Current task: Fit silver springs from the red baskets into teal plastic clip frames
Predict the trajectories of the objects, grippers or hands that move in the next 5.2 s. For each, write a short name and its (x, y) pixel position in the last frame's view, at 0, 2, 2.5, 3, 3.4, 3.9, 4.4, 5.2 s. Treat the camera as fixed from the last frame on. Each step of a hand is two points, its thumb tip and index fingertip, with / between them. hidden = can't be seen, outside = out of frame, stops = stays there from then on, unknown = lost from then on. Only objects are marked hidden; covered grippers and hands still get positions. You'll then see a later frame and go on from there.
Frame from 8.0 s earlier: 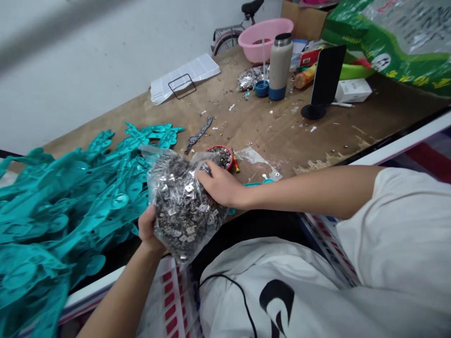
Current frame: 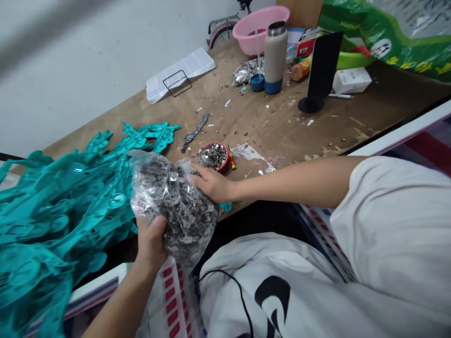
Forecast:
clear plastic bag of silver springs: (173, 207) (178, 210) (176, 206) (175, 194) (182, 191) (185, 190) (181, 190) (186, 191)
right hand: (184, 179)/(181, 180) (176, 177)/(175, 180) (185, 178)/(178, 177) (184, 194)/(178, 179) (191, 190)/(182, 176) (194, 188)/(188, 180) (191, 187)/(188, 181) (191, 176)/(193, 171)

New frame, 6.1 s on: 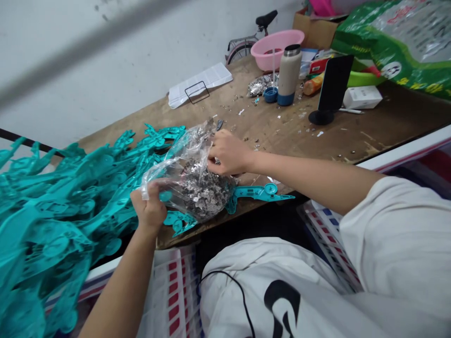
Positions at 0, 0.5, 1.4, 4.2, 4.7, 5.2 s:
clear plastic bag of silver springs: (197, 180) (198, 179) (191, 193) (189, 89) (220, 100) (231, 104)
left hand: (157, 181)/(173, 184) (156, 179)/(174, 184) (191, 199)/(197, 182) (210, 193)/(210, 175) (220, 222)/(232, 215) (222, 229)/(232, 217)
right hand: (207, 161)/(215, 165) (196, 147)/(204, 143) (192, 192)/(190, 196) (107, 3)/(139, 25) unknown

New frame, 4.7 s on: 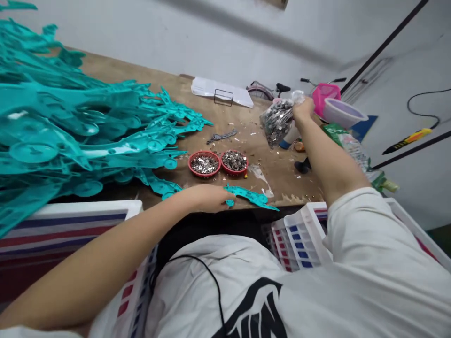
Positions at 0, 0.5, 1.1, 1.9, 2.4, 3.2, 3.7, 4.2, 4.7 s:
clear plastic bag of silver springs: (255, 120) (250, 125) (244, 129) stops
teal plastic clip frame: (231, 194) (229, 201) (229, 200) (230, 210) (229, 211) (229, 199) (230, 196) stops
left hand: (226, 206)/(232, 206) (221, 214)/(227, 209) (221, 211)/(230, 208) (211, 221)/(226, 213) (209, 224)/(227, 214) (221, 198)/(225, 199) (221, 190)/(224, 192) (219, 182)/(231, 178) (218, 188)/(220, 184)

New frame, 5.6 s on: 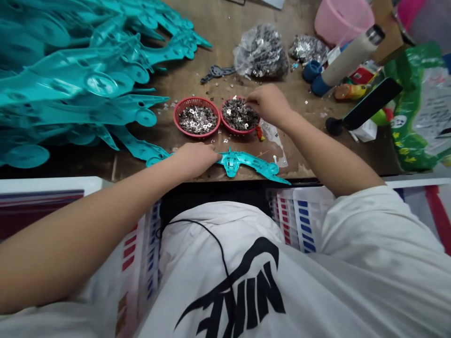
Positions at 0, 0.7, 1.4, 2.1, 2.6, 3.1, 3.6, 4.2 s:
teal plastic clip frame: (230, 161) (220, 151) (213, 157) (225, 159) (225, 159) (225, 159) (225, 159) (231, 162)
left hand: (208, 163)/(216, 161) (195, 153)/(202, 152) (191, 166)/(194, 156) (203, 167)/(204, 158) (211, 132)/(204, 132) (212, 127)/(213, 124) (240, 134)/(238, 123) (229, 178)/(240, 159)
right hand: (239, 106)/(243, 107) (244, 147)/(252, 146) (246, 155)/(246, 154) (250, 154)/(246, 154) (250, 157)/(249, 155) (250, 157)/(248, 155) (233, 139)/(228, 134) (245, 154)/(243, 155)

